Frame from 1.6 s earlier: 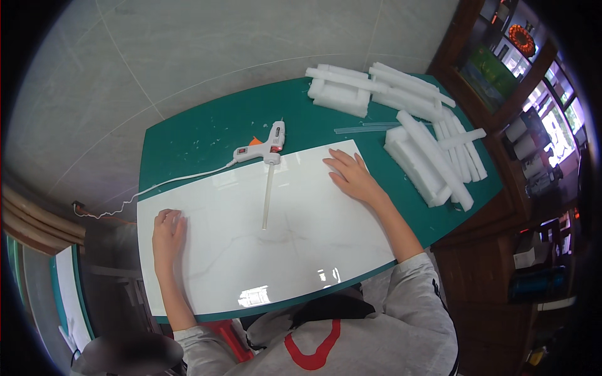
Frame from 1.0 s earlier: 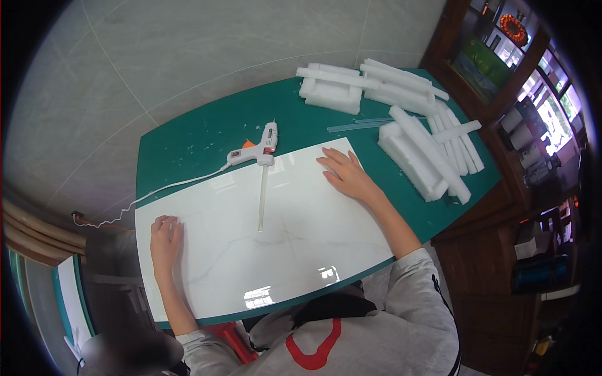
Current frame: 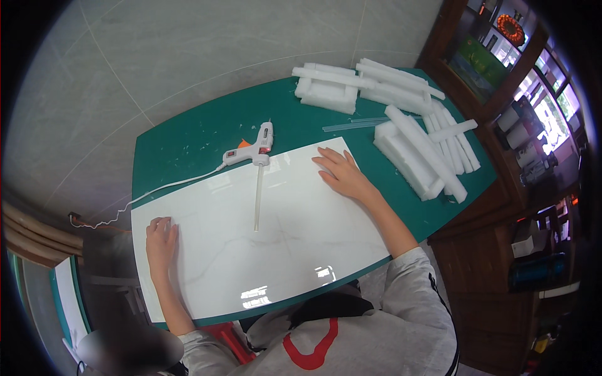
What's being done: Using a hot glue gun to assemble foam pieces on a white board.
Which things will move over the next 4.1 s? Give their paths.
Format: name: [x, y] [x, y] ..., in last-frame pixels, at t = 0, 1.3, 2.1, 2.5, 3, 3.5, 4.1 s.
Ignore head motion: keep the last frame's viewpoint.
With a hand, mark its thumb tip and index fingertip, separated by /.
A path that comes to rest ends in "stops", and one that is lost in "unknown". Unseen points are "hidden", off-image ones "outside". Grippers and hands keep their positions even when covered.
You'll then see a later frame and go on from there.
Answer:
white foam tray with raised edges: hidden [106, 240] [106, 240] [116, 250] [128, 232] [339, 201] [344, 209]
left hand: [173, 228]/[169, 220] [199, 235]/[196, 223] [289, 313]/[292, 300] [306, 318]/[308, 307] [305, 322]/[308, 311] [213, 265]/[218, 260] [277, 234]/[283, 232]

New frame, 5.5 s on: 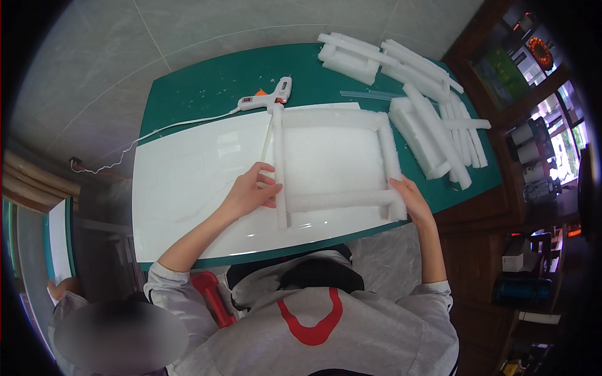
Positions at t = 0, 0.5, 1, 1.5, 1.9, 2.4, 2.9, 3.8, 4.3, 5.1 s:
white hot glue gun: [277, 97] [277, 97] [277, 97] [277, 97] [278, 94] [218, 60] [166, 105] [165, 122] [166, 125] [166, 130]
white foam tray with raised edges: [335, 160] [334, 159] [334, 163] [334, 165] [336, 160] [332, 162] [333, 166] [283, 150] stops
left hand: [279, 186]/[273, 171] [278, 183]/[273, 173] [274, 187]/[274, 181] [248, 124]/[253, 106] [258, 107]/[268, 92] [207, 80]/[209, 65] [162, 125]/[161, 113] [163, 140]/[162, 128] [163, 143]/[165, 131] [165, 146]/[166, 133]
right hand: [390, 180]/[384, 176] [387, 180]/[383, 178] [389, 183]/[385, 181] [375, 189]/[382, 158] [353, 190]/[346, 175] [351, 180]/[342, 161] [403, 166]/[395, 160] [423, 171]/[429, 167] [403, 172]/[410, 161] [441, 191]/[450, 196]

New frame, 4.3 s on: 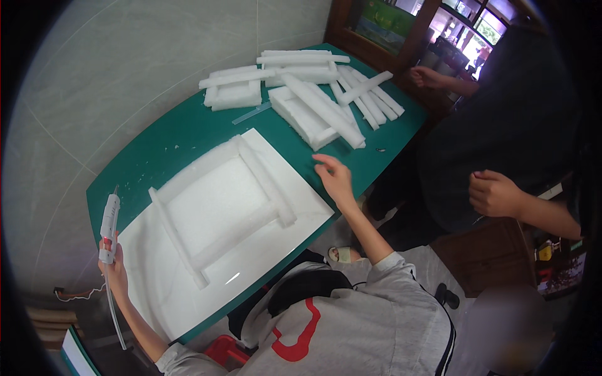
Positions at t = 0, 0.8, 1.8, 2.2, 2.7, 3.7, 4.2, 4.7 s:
white hot glue gun: [109, 230] [111, 235] [112, 237] [114, 243] [124, 263] [129, 260] stops
long white foam strip: hidden [365, 132] [329, 132] [314, 101] [223, 126] [259, 119] stops
left hand: [115, 246]/[112, 235] [118, 247]/[114, 236] [121, 251]/[116, 241] [122, 253]/[120, 247] [132, 273]/[129, 266] stops
right hand: [320, 165]/[323, 152] [369, 159]/[381, 158] [357, 171]/[364, 164] [335, 192]/[332, 178] [275, 190]/[272, 178] [297, 180]/[296, 170] stops

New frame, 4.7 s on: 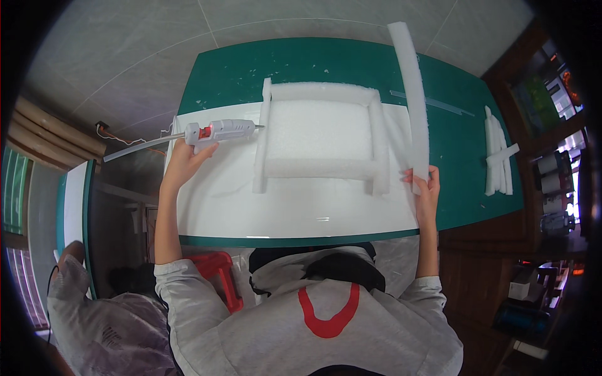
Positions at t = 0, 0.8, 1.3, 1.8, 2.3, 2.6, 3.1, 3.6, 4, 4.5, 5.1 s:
white hot glue gun: [217, 132] [203, 126] [260, 95] [346, 94] [338, 97] [340, 101] [336, 98] [334, 102] [279, 54] [177, 77] [217, 89]
long white foam strip: [417, 104] [417, 106] [438, 110] [431, 116] [414, 110] [432, 120] [433, 123] [431, 124] [441, 107] [324, 107] [314, 118]
left hand: [211, 148]/[208, 142] [201, 143]/[198, 135] [255, 116]/[254, 106] [343, 106]/[332, 102] [334, 106]/[321, 106] [337, 113]/[321, 111] [331, 110]/[309, 118] [328, 114]/[311, 116] [279, 72]/[272, 64] [183, 89]/[175, 89] [207, 106]/[207, 88]
right hand: [415, 176]/[419, 169] [416, 176]/[420, 169] [422, 175]/[425, 169] [413, 170]/[412, 164] [398, 164]/[396, 160] [413, 170]/[411, 167] [414, 174]/[414, 170] [414, 174]/[413, 170] [431, 168]/[428, 160] [403, 132]/[397, 115] [388, 131]/[376, 120]

